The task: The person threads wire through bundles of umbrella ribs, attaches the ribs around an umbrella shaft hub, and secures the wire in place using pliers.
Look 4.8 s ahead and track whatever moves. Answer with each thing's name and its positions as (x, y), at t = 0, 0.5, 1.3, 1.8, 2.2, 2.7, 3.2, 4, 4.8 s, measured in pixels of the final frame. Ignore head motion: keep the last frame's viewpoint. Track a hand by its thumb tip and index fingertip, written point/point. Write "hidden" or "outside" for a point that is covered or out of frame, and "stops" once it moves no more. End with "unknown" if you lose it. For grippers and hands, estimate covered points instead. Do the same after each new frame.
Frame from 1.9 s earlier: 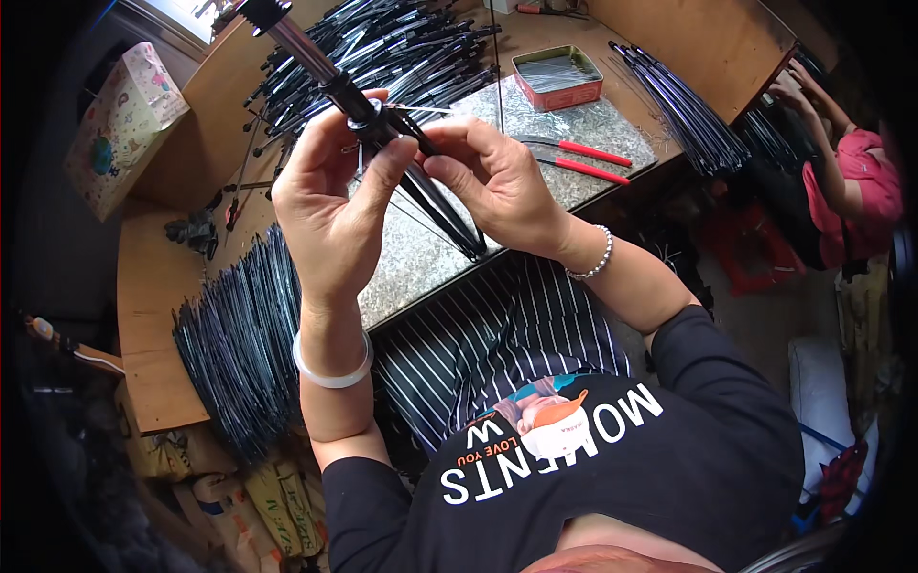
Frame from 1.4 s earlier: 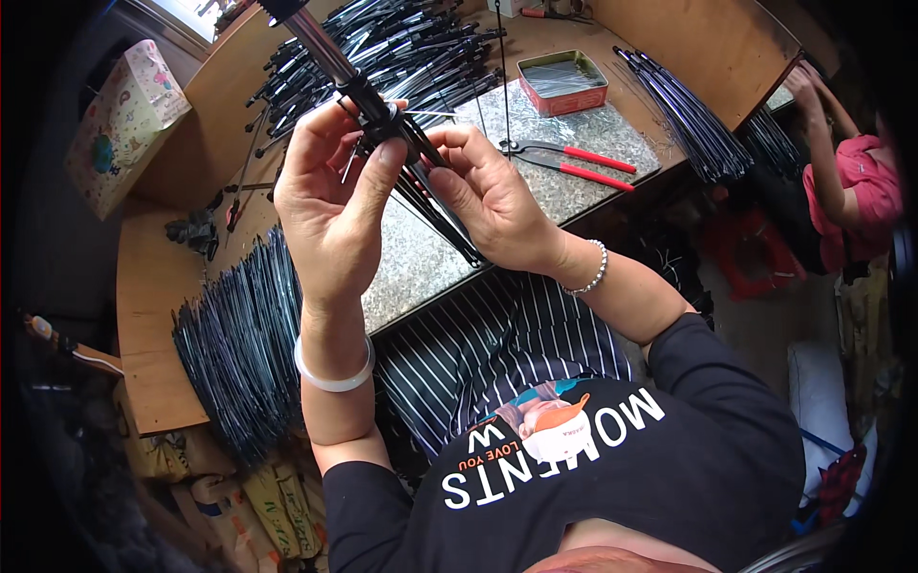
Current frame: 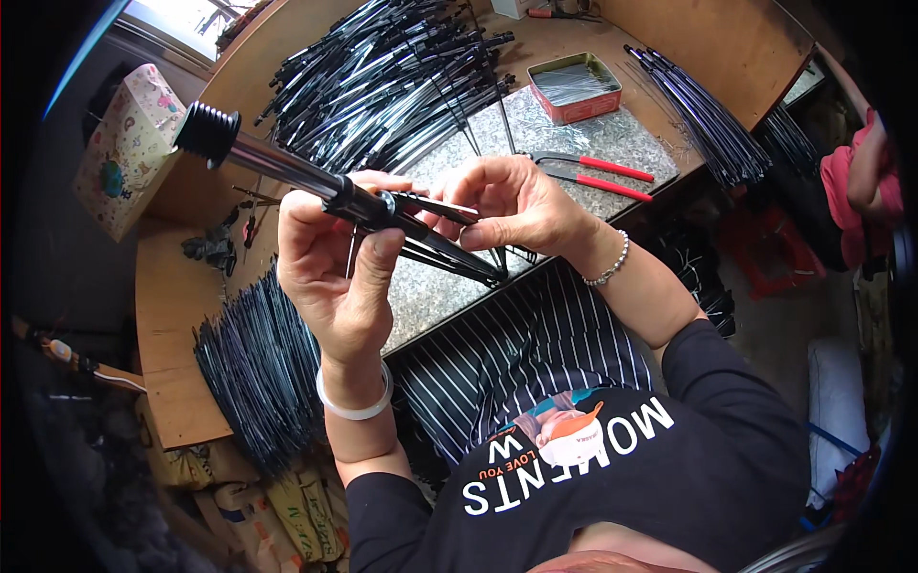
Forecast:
black umbrella shaft with attached ribs: (376, 209) (378, 201) (370, 181) (397, 156) (392, 196) (396, 189) (393, 179) (379, 178) (373, 192)
left hand: (402, 231)/(352, 199) (410, 216)/(356, 197) (405, 175)/(351, 174) (419, 243)/(280, 207) (396, 230)/(282, 144) (422, 225)/(401, 157) (419, 203)/(390, 143) (417, 196)/(374, 132) (418, 212)/(372, 151)
right hand: (468, 244)/(442, 211) (458, 234)/(448, 206) (431, 234)/(424, 178) (442, 215)/(433, 170) (448, 232)/(413, 201) (454, 254)/(446, 222) (446, 254)/(440, 218) (442, 247)/(440, 217) (437, 256)/(438, 224)

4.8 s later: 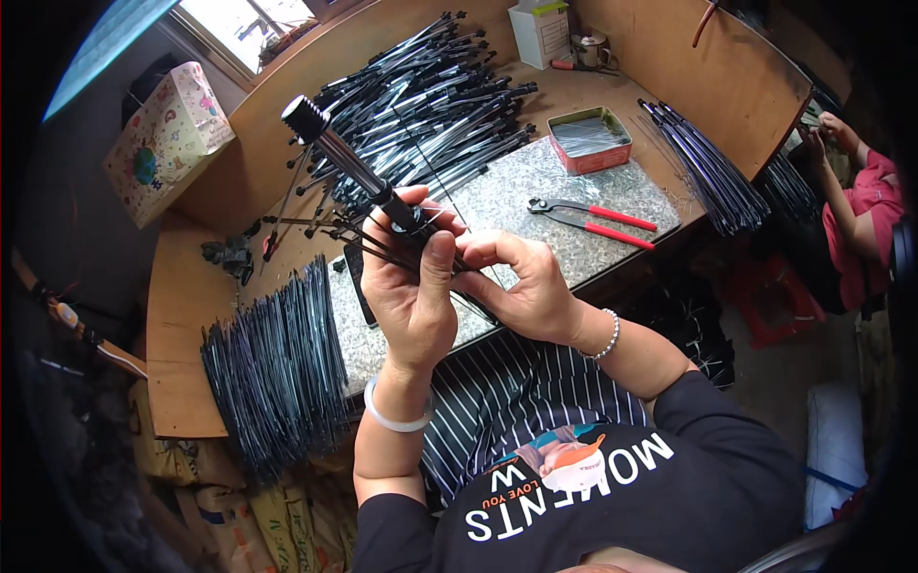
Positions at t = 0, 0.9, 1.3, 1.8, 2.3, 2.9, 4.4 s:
black umbrella shaft with attached ribs: (407, 221) (407, 224) (399, 228) (399, 239) (395, 321) (455, 353) (421, 336)
red-handled pliers: (588, 218) (588, 218) (588, 218) (588, 218) (588, 218) (588, 218) (527, 348)
left hand: (448, 241)/(411, 185) (449, 250)/(413, 189) (440, 247)/(411, 191) (434, 242)/(367, 184) (459, 319)/(467, 272) (485, 327)/(483, 293) (463, 317)/(469, 287)
right hand: (456, 284)/(460, 256) (457, 290)/(462, 263) (455, 289)/(459, 264) (469, 285)/(480, 259) (487, 363)/(478, 315) (529, 296)/(538, 291) (586, 371)/(573, 345)

